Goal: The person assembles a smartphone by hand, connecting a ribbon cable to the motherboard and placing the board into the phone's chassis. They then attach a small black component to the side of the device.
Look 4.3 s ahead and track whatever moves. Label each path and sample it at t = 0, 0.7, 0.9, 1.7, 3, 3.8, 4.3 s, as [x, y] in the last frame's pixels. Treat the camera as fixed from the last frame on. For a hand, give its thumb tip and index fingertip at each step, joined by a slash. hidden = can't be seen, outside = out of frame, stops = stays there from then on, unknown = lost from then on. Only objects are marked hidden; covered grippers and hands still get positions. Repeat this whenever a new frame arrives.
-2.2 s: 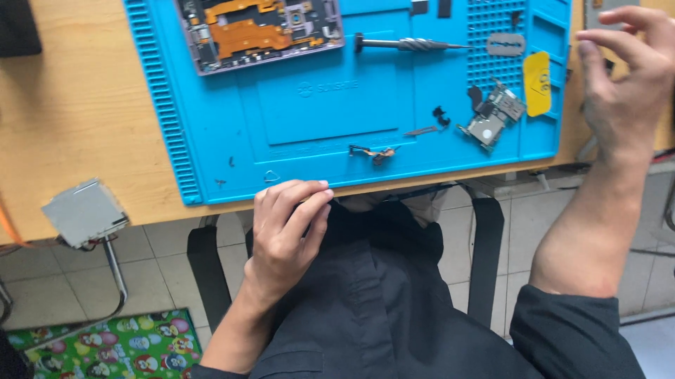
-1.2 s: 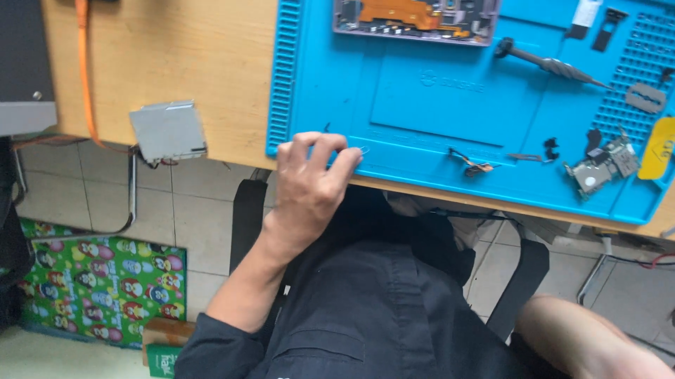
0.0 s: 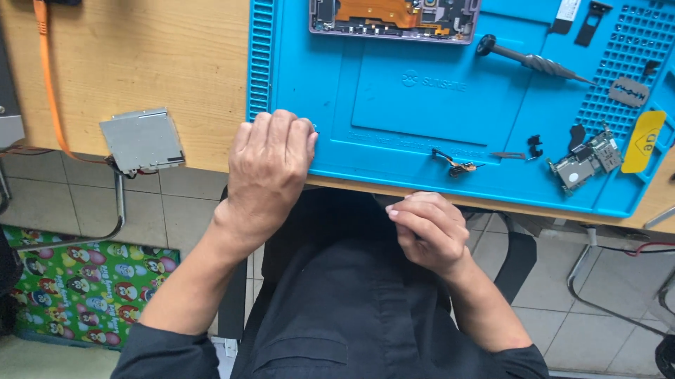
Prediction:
purple smartphone chassis: [393, 16] [393, 16] [393, 16] [393, 16] [393, 16] [393, 16] [446, 60]
left hand: [314, 127]/[305, 131] [177, 210]/[171, 217] [181, 220]/[173, 219] [196, 261]/[202, 259] [258, 93]/[259, 98] [255, 229]/[254, 204] [406, 108]/[451, 17]
right hand: [394, 218]/[387, 216] [408, 199]/[403, 197] [305, 123]/[290, 110] [230, 243]/[239, 234] [355, 182]/[360, 173] [390, 245]/[390, 228] [524, 287]/[526, 279]

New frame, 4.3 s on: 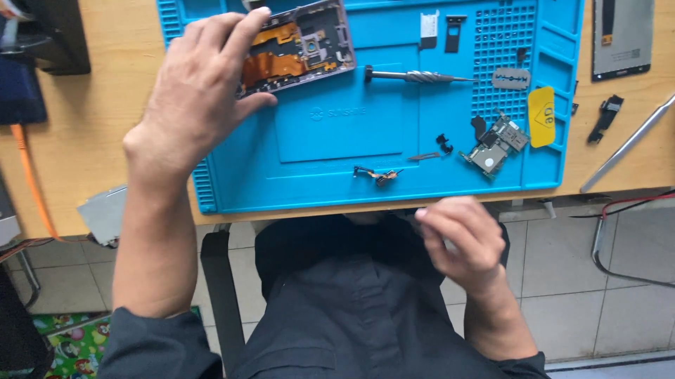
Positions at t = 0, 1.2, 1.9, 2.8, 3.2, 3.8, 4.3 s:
purple smartphone chassis: [285, 51] [302, 119] stops
small black and orange ribbon cable: [378, 175] [377, 179] [339, 118] [312, 48] [319, 41] stops
left hand: [271, 103]/[263, 10] [370, 188]/[369, 184] [327, 125]/[332, 134] [307, 44]/[303, 58] [310, 42]/[309, 58] [313, 43]/[310, 53] [315, 64]/[314, 59]
right hand: [422, 221]/[419, 213] [380, 198]/[381, 183] [343, 119]/[341, 121] [321, 70]/[330, 69] [337, 61]/[337, 61] [338, 65]/[335, 56] [333, 74]/[339, 73]

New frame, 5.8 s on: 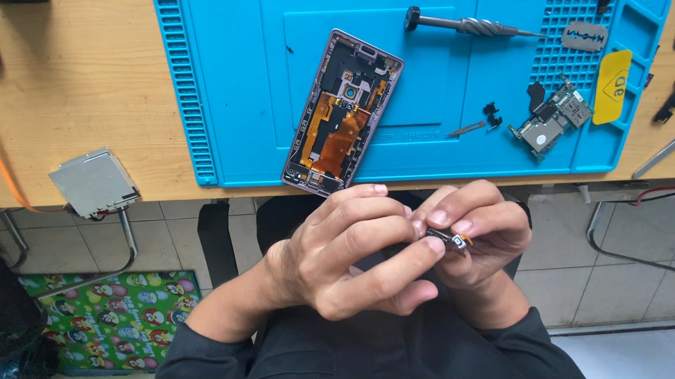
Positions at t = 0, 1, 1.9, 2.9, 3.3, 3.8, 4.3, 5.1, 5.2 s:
small black and orange ribbon cable: [447, 239] [463, 265] [470, 282] [468, 301] [464, 281] [455, 267] [419, 198] [379, 63] [380, 62]
left hand: [430, 290]/[434, 245] [439, 326]/[443, 246] [424, 322]/[445, 284] [420, 341]/[446, 294] [426, 323]/[441, 280] [425, 304]/[446, 273] [395, 219]/[412, 201] [363, 41]/[356, 43] [365, 42]/[356, 41]
right hand: [440, 254]/[462, 231] [467, 274]/[499, 243] [470, 291]/[500, 275] [494, 302]/[497, 301] [458, 296]/[495, 279] [443, 293]/[483, 258] [415, 210]/[446, 188] [385, 71]/[395, 76] [381, 72]/[394, 62]

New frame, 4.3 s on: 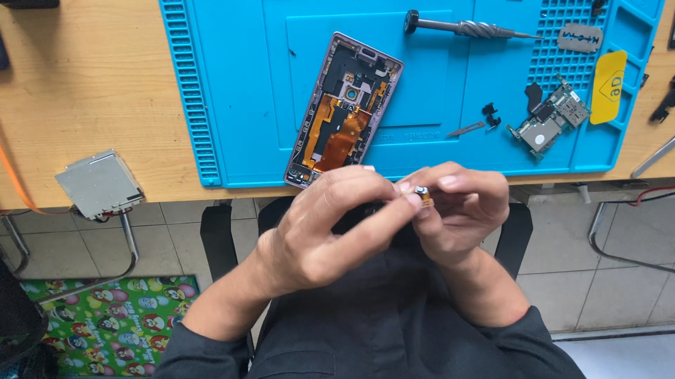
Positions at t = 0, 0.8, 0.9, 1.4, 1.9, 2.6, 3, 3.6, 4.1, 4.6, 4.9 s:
purple smartphone chassis: [344, 114] [344, 114] [344, 114] [344, 114] [344, 114] [344, 114] [351, 110] [353, 109] [357, 101] stops
small black and orange ribbon cable: [421, 195] [380, 65] [381, 64] [371, 55] [372, 56] [373, 48] [385, 56] stops
left hand: [398, 215]/[414, 198] [365, 43]/[358, 45] [366, 44]/[358, 43] [365, 40]/[354, 52] [357, 36]/[356, 52] [362, 36]/[358, 47] [369, 36]/[375, 31] [370, 27]/[376, 37] [380, 31]/[373, 37] stops
right hand: [417, 208]/[447, 186] [386, 73]/[396, 78] [382, 74]/[395, 64] [382, 61]/[393, 65] [379, 64]/[390, 66] [385, 61]/[393, 33] [378, 62]/[388, 41] [385, 56]/[394, 45] [381, 62]/[395, 51] stops

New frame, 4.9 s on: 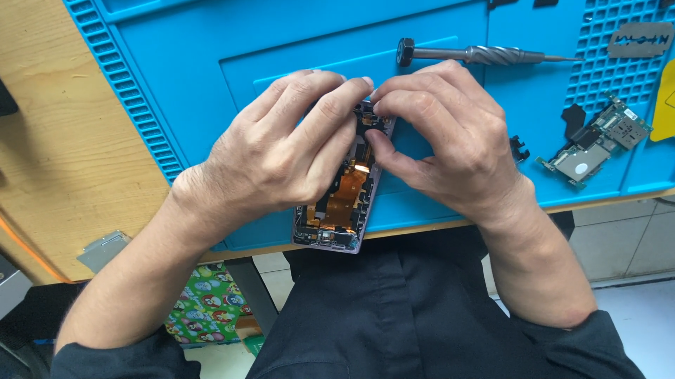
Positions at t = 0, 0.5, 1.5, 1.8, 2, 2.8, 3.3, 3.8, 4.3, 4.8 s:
purple smartphone chassis: [346, 177] [342, 177] [340, 179] [342, 177] [342, 176] [338, 172] [337, 175] [341, 174] [324, 171] [339, 168]
small black and orange ribbon cable: [369, 118] [367, 113] [361, 115] [362, 113] [355, 115] [344, 114] stops
left hand: [352, 111]/[352, 105] [351, 105]/[342, 117] [323, 99]/[362, 96] [327, 94]/[359, 94] [337, 126]/[356, 87] [329, 147]/[327, 128] [314, 131]/[318, 116] [305, 129]/[311, 123] [306, 168]/[304, 145] [366, 234]/[308, 171]
right hand: [364, 116]/[382, 111] [365, 120]/[385, 114] [366, 113]/[383, 115] [366, 116]/[382, 115] [366, 119]/[381, 110] [359, 100]/[375, 76] [367, 92]/[377, 89] [368, 102]/[387, 92] [435, 25]/[423, 19] [449, 99]/[482, 67]

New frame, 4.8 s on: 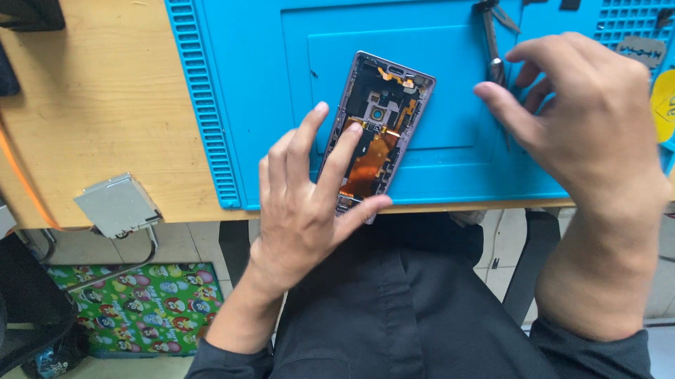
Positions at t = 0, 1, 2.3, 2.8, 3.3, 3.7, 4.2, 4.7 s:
small black and orange ribbon cable: [395, 77] [409, 80] [404, 89] [418, 91] [407, 83] [408, 87] [408, 76] [397, 69]
left hand: [395, 199]/[355, 128] [400, 58]/[397, 45] [375, 47]/[370, 49] [375, 52]/[365, 53] [362, 37]/[362, 36] [373, 84]/[391, 24] [374, 66]/[384, 2] [374, 151]/[357, 89]
right hand: [479, 90]/[513, 62] [400, 130]/[406, 85] [414, 63]/[433, 72] [422, 63]/[426, 61] [418, 60]/[431, 68] [409, 78]/[417, 60] [410, 69]/[417, 60] [477, 131]/[475, 111]

